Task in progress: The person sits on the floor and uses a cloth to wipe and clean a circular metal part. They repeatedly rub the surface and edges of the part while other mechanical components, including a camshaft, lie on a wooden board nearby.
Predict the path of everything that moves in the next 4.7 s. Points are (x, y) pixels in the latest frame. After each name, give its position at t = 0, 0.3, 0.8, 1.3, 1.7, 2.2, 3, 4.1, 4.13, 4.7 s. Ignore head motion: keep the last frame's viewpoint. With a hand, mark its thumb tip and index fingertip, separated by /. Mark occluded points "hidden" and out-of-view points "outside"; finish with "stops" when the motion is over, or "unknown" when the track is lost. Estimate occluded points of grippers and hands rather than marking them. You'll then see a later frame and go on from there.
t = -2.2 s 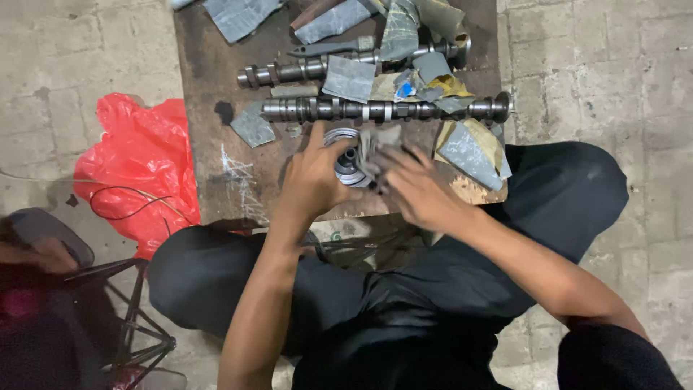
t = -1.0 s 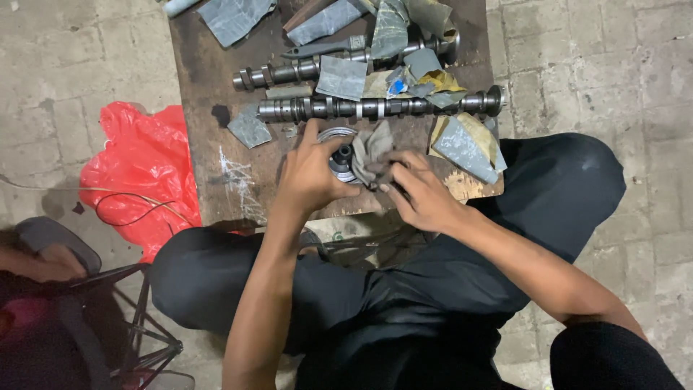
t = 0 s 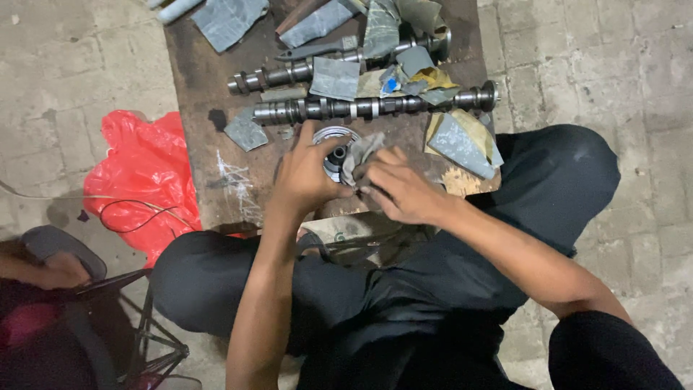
grey wiping cloth: (364, 157) (372, 144) (374, 145) (384, 132) (378, 136) stops
left hand: (352, 193)/(350, 141) (350, 190)/(349, 139) (349, 192)/(353, 138) (342, 203)/(345, 140) (362, 194)/(339, 133) (366, 194)/(343, 132) (366, 195)/(344, 131) (365, 165)/(365, 167) (365, 164)/(366, 165) (371, 180)/(376, 183)
right hand: (359, 186)/(365, 185) (381, 154)/(382, 152) (363, 184)/(362, 179) (378, 152)/(382, 153) (365, 173)/(372, 172) (368, 169)/(377, 170) (377, 167)/(380, 169) (379, 170)/(376, 161) (379, 168)/(377, 160) (381, 187)/(382, 177)

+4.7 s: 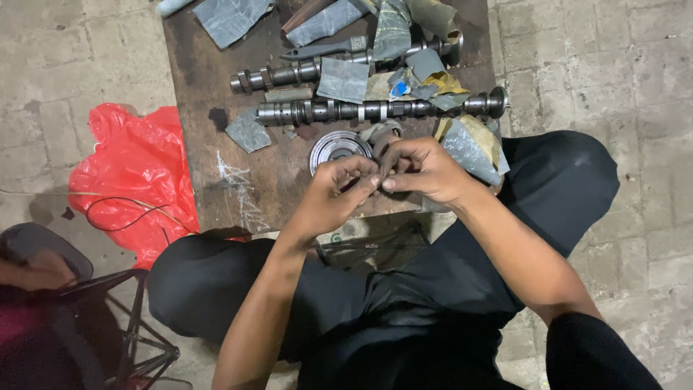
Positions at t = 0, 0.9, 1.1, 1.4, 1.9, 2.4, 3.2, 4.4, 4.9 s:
small dark sandpaper scrap: (383, 171) (371, 162) stops
left hand: (375, 180)/(379, 182) (362, 203)/(356, 135) stops
right hand: (383, 186)/(384, 176) (379, 171)/(384, 169) (377, 172)/(385, 170) (377, 173)/(383, 171) (378, 173)/(384, 173) (379, 171)/(380, 171) (379, 173)/(381, 171) (376, 170)/(383, 171) (370, 169)/(381, 170)

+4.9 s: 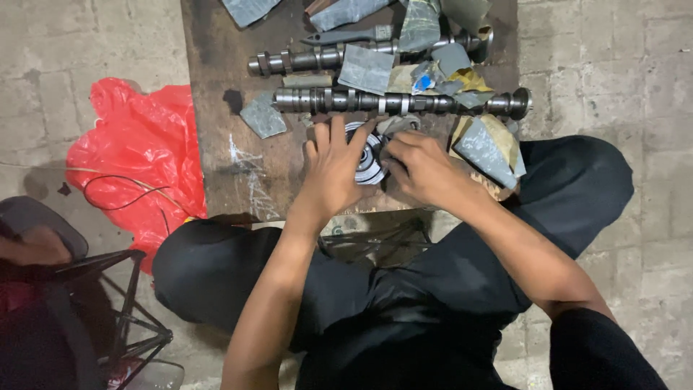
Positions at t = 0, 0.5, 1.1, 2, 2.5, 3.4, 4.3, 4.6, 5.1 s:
grey wiping cloth: (400, 126) (400, 126) (400, 126) (398, 130) (396, 128) (395, 146) (397, 148) (409, 129) (397, 125)
right hand: (384, 164)/(396, 165) (391, 167)/(395, 167) (388, 166)/(396, 168) (405, 152)/(408, 152) (388, 160)/(396, 156) (394, 184)/(405, 192) (404, 197)/(407, 200) (407, 153)/(408, 158) (393, 162)/(395, 158)

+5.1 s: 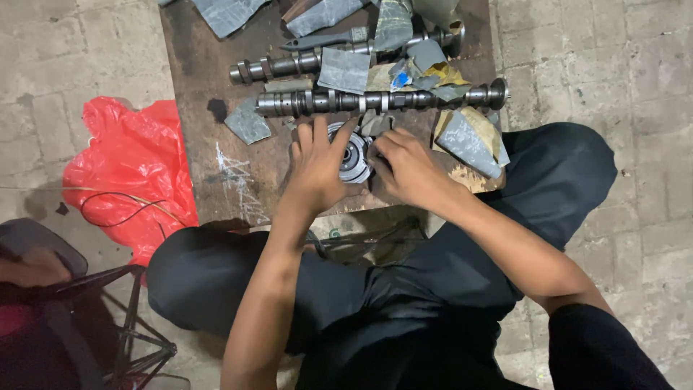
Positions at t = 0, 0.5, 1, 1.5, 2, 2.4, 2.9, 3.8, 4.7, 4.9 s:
grey wiping cloth: (378, 126) (378, 126) (378, 126) (378, 126) (378, 126) (378, 126) (378, 126) (378, 126) (372, 129) (362, 153)
small dark sandpaper scrap: (371, 153) (371, 154) (367, 156) (366, 154) (368, 155) (373, 139) (366, 148) hidden hidden hidden
right hand: (377, 163)/(378, 159) (375, 161)/(381, 161) (370, 167)/(377, 167) (373, 166)/(378, 165) (376, 172)/(382, 168) (384, 149)/(385, 145) (373, 164)/(377, 156) (378, 161)/(372, 137) (383, 148)/(385, 143) (378, 173)/(376, 171)

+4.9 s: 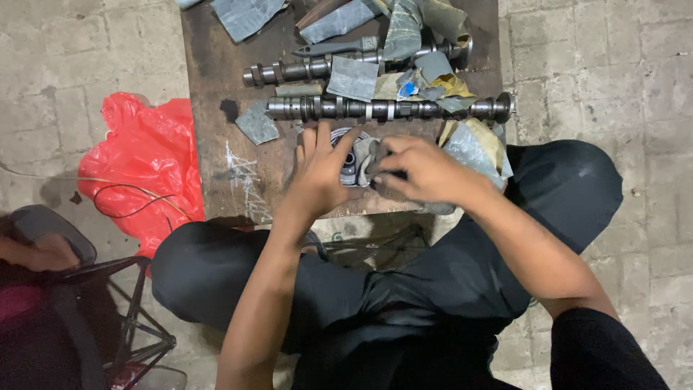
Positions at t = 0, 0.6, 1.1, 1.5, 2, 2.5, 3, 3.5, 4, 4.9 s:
grey wiping cloth: (370, 158) (379, 161) (391, 144) (383, 147) (376, 150) (384, 144) (394, 131) stops
left hand: (364, 194)/(358, 130) (363, 195)/(356, 133) (365, 198)/(360, 128) (366, 198)/(360, 130) (366, 197)/(360, 129) (363, 194)/(358, 131) (363, 197)/(359, 130) (365, 196)/(361, 133) (367, 195)/(362, 130) (372, 170)/(373, 145)
right hand: (385, 179)/(383, 177) (402, 176)/(398, 173) (409, 160)/(410, 151) (398, 182)/(397, 160) (386, 178)/(387, 178) (379, 196)/(377, 188) (378, 169)/(377, 167) (375, 168)/(386, 157) (378, 165)/(382, 158) (393, 165)/(393, 151)

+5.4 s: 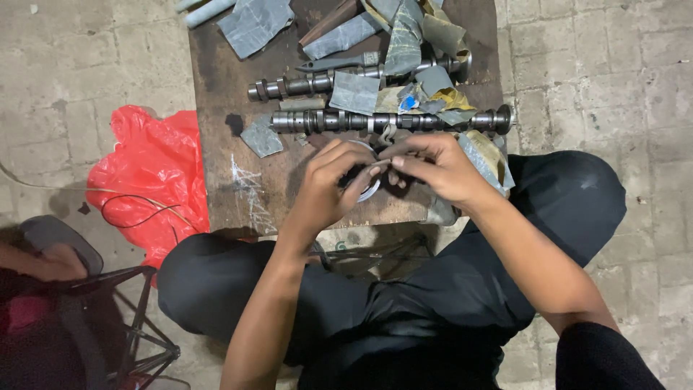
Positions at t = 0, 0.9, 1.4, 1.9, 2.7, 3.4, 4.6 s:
small dark sandpaper scrap: (382, 163) (382, 174) (381, 180) (379, 182) (376, 174) (377, 173) (372, 183)
left hand: (377, 165)/(377, 167) (373, 177)/(382, 182) (377, 186)/(379, 187) (375, 187)/(384, 188) (362, 190)/(353, 154) (363, 205)/(358, 153) (364, 204)/(356, 151)
right hand: (396, 164)/(384, 159) (387, 179)/(388, 176) (384, 184)/(387, 182) (385, 184)/(390, 184) (386, 181)/(379, 173) (384, 184)/(384, 179) (380, 184)/(385, 190)

